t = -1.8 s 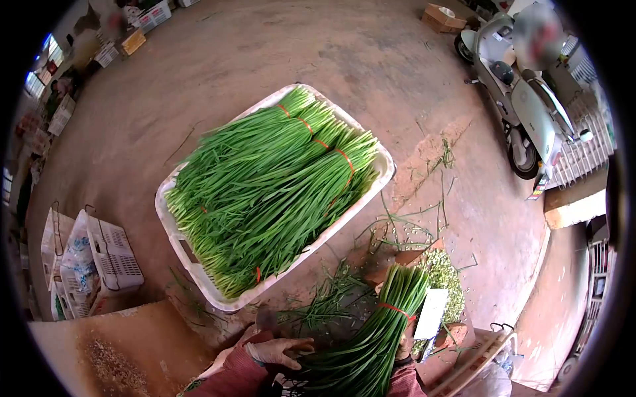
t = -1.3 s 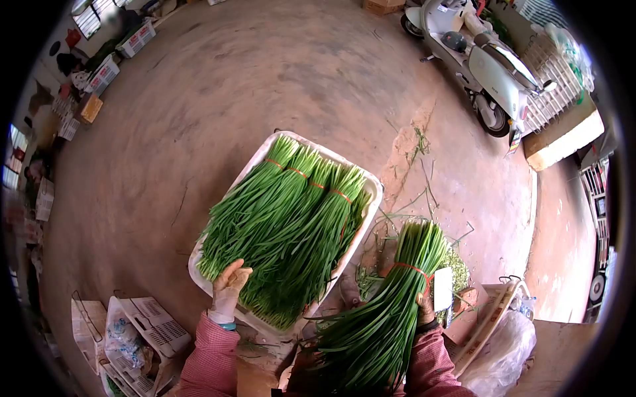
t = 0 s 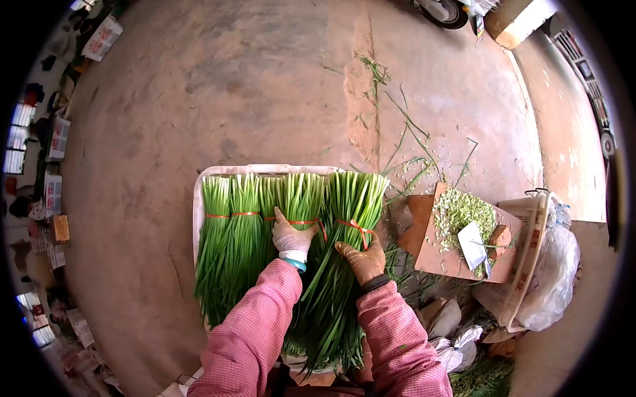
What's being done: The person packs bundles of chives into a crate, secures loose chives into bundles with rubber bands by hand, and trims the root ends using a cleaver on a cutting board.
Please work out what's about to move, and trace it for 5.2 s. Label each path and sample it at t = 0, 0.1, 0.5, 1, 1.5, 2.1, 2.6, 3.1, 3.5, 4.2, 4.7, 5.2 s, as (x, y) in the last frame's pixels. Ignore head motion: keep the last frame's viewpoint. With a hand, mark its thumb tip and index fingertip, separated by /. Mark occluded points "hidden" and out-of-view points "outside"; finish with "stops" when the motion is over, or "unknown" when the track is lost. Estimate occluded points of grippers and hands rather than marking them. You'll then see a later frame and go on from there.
chive bundle with red tie: (345, 253) (336, 250) (321, 252) (327, 250) (331, 246) stops
chive bundle with red tie: (296, 243) (294, 243) (281, 246) (293, 243) (297, 247) (294, 246) (297, 244) (302, 238) stops
left hand: (316, 228)/(272, 209) (313, 227)/(271, 208) (298, 231)/(260, 210) (310, 230)/(270, 211) (323, 264)/(305, 241) (324, 277)/(301, 248) (257, 229)/(248, 213) (283, 227)/(256, 208) (286, 231)/(258, 216) (272, 201)/(263, 186) (277, 194)/(268, 175) (275, 195)/(272, 180)
right hand: (338, 245)/(360, 230) (326, 241)/(358, 225) (306, 242)/(339, 225) (315, 239)/(343, 220) (319, 231)/(344, 218) (316, 228)/(329, 204) (286, 220)/(286, 217) (290, 224)/(286, 217) (290, 225)/(287, 218) (287, 221)/(286, 215) (289, 224)/(285, 217) (290, 226)/(285, 217)

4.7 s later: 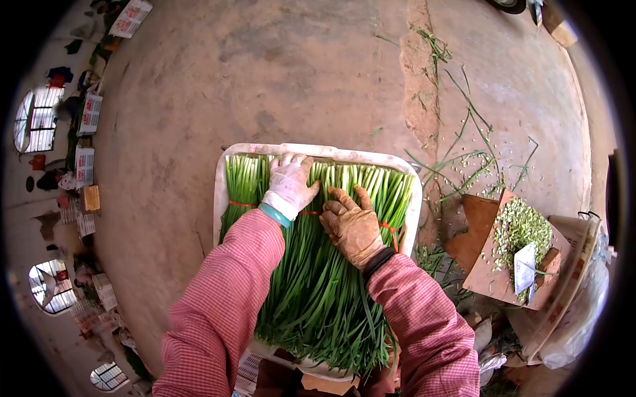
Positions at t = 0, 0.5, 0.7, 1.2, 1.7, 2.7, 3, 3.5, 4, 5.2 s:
chive bundle with red tie: (384, 250) (384, 250) (384, 250) (384, 250) (384, 250) (371, 250) (376, 251) (376, 251) (378, 252) (369, 262)
left hand: (316, 184)/(306, 158) (313, 184)/(311, 164) (313, 181)/(312, 161) (302, 178)/(297, 168) (313, 177)/(313, 163) (375, 260)/(367, 225) (380, 302)/(360, 261) (373, 304)/(356, 264) (377, 315)/(381, 298) (354, 337)/(369, 325)
right hand: (328, 225)/(324, 215) (329, 229)/(323, 216) (325, 232)/(322, 219) (320, 245)/(364, 212) (317, 232)/(361, 201) (360, 192)/(368, 161) (327, 200)/(305, 182) (333, 191)/(309, 177) (391, 290)/(392, 280) (344, 289)/(379, 263)

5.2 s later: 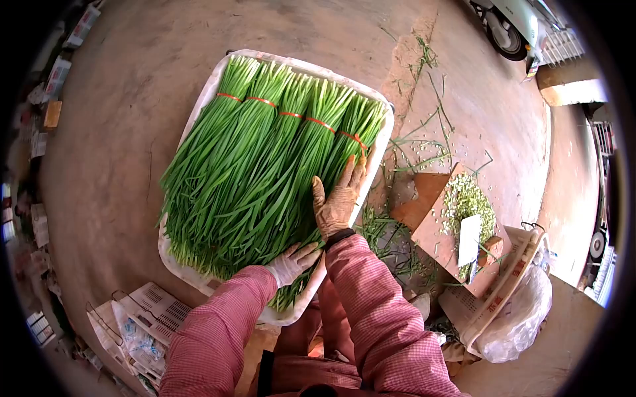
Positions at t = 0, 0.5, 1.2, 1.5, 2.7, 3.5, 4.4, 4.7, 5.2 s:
single chive leaf: hidden hidden hidden hidden hidden hidden (302, 78) (312, 66) (354, 0)
left hand: (301, 268)/(319, 254) (306, 269)/(319, 256) (303, 215)/(268, 205) (306, 219)/(275, 210) (247, 136)/(219, 134) unknown
right hand: (317, 179)/(355, 158) (306, 172)/(339, 154) (293, 197)/(278, 173) (303, 203)/(283, 184) (271, 73)/(261, 53) (297, 91)/(287, 92) (313, 61)/(305, 60) (325, 41)/(314, 41) (387, 32)/(370, 17)

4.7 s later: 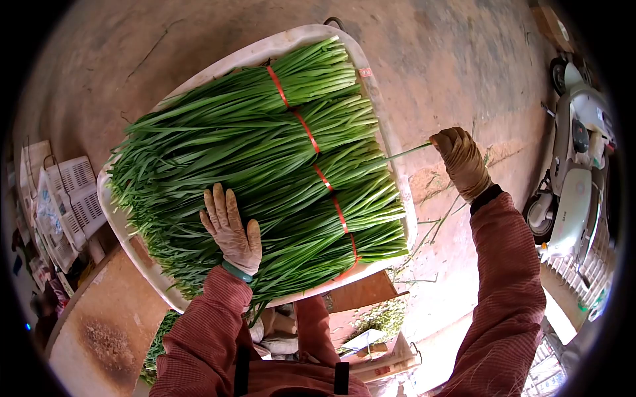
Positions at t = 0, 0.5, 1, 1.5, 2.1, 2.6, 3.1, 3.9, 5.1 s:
single chive leaf: (402, 153) (509, 145) hidden hidden hidden hidden hidden hidden hidden
right hand: (443, 146)/(436, 136) (488, 204)/(498, 177) (339, 214)/(346, 181) (371, 147)/(373, 121) (360, 88)/(356, 73) (528, 173)/(529, 172) (391, 285)/(392, 263) (296, 82)/(294, 46) (258, 256)/(251, 234)

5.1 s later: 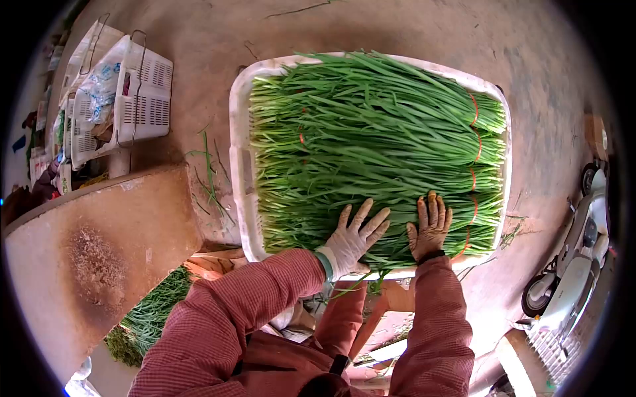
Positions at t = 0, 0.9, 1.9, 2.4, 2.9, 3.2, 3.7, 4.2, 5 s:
left hand: (371, 273)/(387, 218) (385, 251)/(385, 243) (242, 325)/(245, 313) (241, 329)/(244, 318) outside/(178, 389) outside (192, 367)/(186, 357) (197, 352)/(196, 349) (148, 340)/(156, 350)
right hand: (408, 222)/(421, 198) (406, 270)/(419, 261) (389, 229)/(390, 222) (314, 221)/(313, 210) (237, 322)/(206, 311) (209, 350)/(195, 343) (189, 343)/(175, 337) (172, 314)/(161, 308) (238, 305)/(238, 291)

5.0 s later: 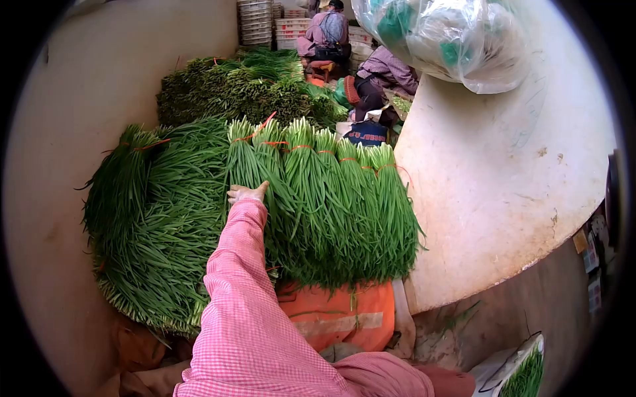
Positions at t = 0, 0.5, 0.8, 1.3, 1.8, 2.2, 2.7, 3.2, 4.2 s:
chive bundle with long red tie: (244, 174) (234, 161) (230, 168) (353, 279) (537, 387) outside outside outside outside
left hand: (267, 186)/(231, 187) (235, 173)/(231, 169) (226, 161)/(231, 149) (365, 303)/(382, 285) (475, 368)/(499, 347) outside outside outside outside
right hand: (498, 392)/(503, 387) outside outside/(489, 392) (430, 347)/(396, 347) unknown

